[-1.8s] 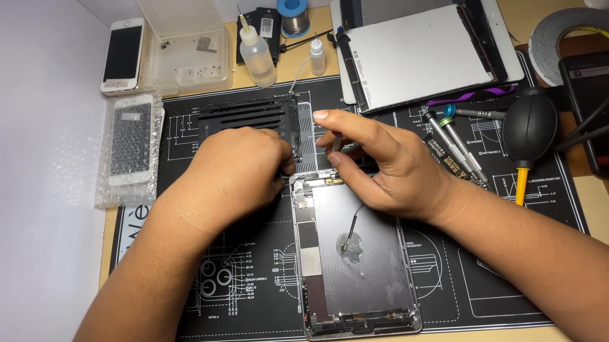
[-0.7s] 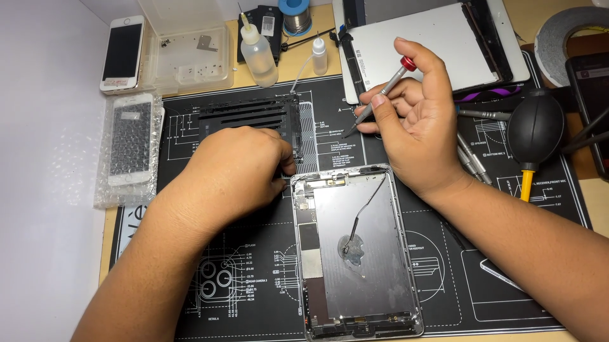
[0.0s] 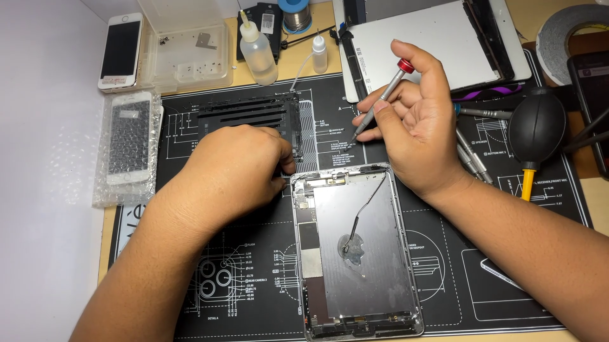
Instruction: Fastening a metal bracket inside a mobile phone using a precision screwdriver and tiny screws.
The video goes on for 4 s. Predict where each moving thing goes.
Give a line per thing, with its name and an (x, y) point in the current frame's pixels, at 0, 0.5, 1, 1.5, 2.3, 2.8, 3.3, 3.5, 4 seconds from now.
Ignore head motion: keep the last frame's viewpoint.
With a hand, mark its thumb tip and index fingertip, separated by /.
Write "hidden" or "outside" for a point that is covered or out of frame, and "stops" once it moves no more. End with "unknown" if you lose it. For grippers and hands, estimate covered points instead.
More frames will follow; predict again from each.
silver precision screwdriver with red cap: (383, 100) (386, 98) (384, 99) (378, 102) (373, 103) (366, 109) (363, 122) (335, 154) (318, 155)
left hand: (272, 177)/(284, 175) (272, 177)/(284, 175) (272, 177)/(284, 175) (272, 177)/(284, 175) (308, 160)/(322, 148) (315, 167)/(330, 157) (298, 161)/(317, 157) (281, 177)/(287, 179) (287, 180)/(292, 181)
right hand: (379, 105)/(394, 48) (381, 100)/(400, 45) (384, 102)/(398, 47) (376, 106)/(388, 52) (363, 109)/(381, 55) (358, 113)/(374, 63) (357, 131)/(376, 79) (328, 168)/(348, 127) (316, 167)/(323, 133)

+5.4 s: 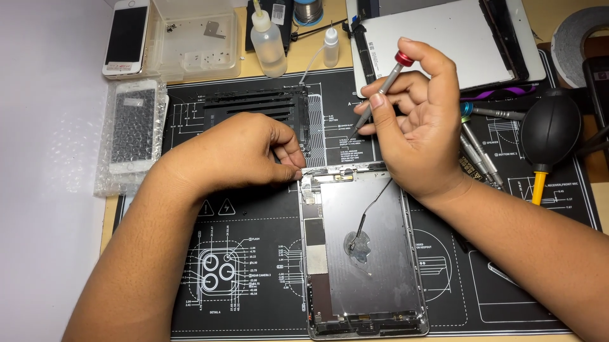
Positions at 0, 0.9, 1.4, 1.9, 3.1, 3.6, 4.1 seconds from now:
silver precision screwdriver with red cap: (380, 95) (369, 100) (377, 103) (405, 109) (429, 121) stops
right hand: (374, 99)/(402, 48) (363, 107)/(385, 55) (366, 109)/(397, 55) (392, 108)/(436, 62) (414, 124)/(462, 79) (413, 124)/(458, 79) (411, 126)/(454, 79)

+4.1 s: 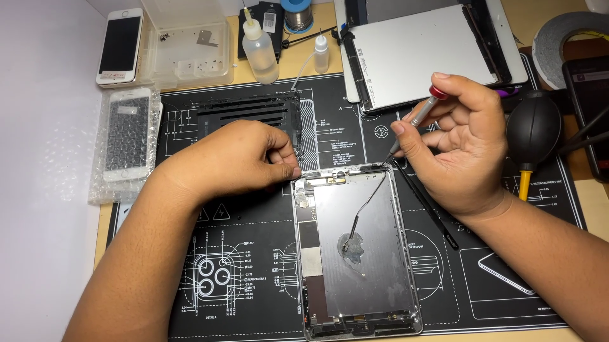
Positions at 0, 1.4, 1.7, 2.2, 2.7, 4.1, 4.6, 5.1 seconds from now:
silver precision screwdriver with red cap: (413, 124) (415, 124) (412, 125) (402, 139) stops
left hand: (294, 172)/(289, 178) (294, 173)/(289, 178) (295, 173)/(288, 178) (293, 173)/(288, 179) (293, 172)/(288, 179) (289, 168)/(281, 178) (280, 174)/(287, 179) (281, 175)/(288, 178)
right hand: (400, 129)/(438, 83) (403, 128)/(443, 82) (399, 130)/(438, 83) (384, 147)/(418, 112) (391, 150)/(416, 124) (380, 142)/(410, 126) (398, 142)/(415, 127) (382, 139)/(416, 123)

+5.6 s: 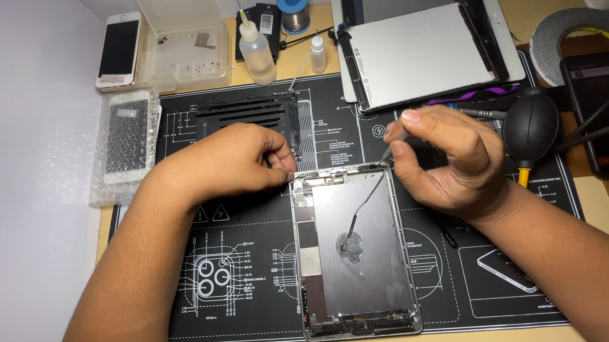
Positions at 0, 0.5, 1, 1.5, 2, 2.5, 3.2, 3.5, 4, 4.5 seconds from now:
left hand: (281, 176)/(286, 179) (279, 177)/(287, 180) (279, 175)/(286, 180) (281, 176)/(286, 179) (283, 172)/(289, 178) (282, 175)/(287, 163) (284, 162)/(285, 152) (298, 151)/(293, 149) (364, 204)/(370, 168) (374, 208)/(370, 170)
right hand: (397, 137)/(412, 124) (379, 140)/(410, 121) (395, 138)/(414, 120) (377, 138)/(412, 119) (390, 141)/(409, 122) (393, 138)/(411, 122) (385, 142)/(415, 127) (380, 141)/(416, 122) (399, 140)/(418, 119) (381, 142)/(413, 124)

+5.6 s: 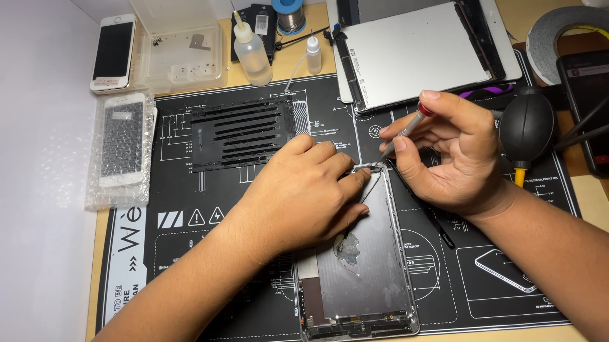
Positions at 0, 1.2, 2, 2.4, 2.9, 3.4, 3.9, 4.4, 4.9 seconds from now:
silver precision screwdriver with red cap: (402, 134) (405, 126) (367, 149) (373, 159) (374, 166) (353, 120) (356, 120) (357, 118) (358, 115)
left hand: (369, 209)/(357, 176) (341, 179)/(347, 161) (290, 171)/(282, 181) (296, 175)/(287, 174) (292, 170)/(281, 183) (286, 169)/(280, 183) (286, 171)/(281, 181) (289, 168)/(278, 179) (287, 160)/(278, 175)
right hand: (398, 142)/(429, 102) (395, 136)/(445, 96) (365, 163)/(398, 122) (369, 175)/(411, 140) (370, 183)/(401, 129) (348, 131)/(371, 83) (353, 126)/(370, 74) (356, 124)/(371, 71) (360, 118)/(368, 72)

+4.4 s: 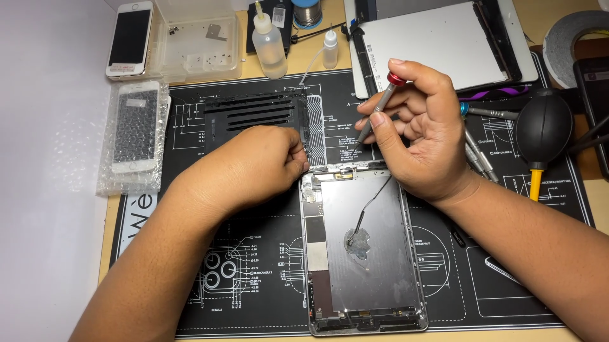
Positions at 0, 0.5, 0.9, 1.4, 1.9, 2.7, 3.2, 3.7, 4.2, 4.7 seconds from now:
silver precision screwdriver with red cap: (377, 113) (378, 111) (377, 115) (377, 156) (390, 144) (411, 120) (397, 118) (372, 130) (363, 145) (359, 140)
right hand: (375, 119)/(394, 66) (378, 114)/(391, 67) (363, 124)/(366, 87) (363, 157)/(365, 155) (374, 146)/(369, 146) (388, 116)/(372, 124) (368, 127)/(406, 69) (358, 146)/(380, 98) (340, 157)/(373, 127) (344, 155)/(355, 115)

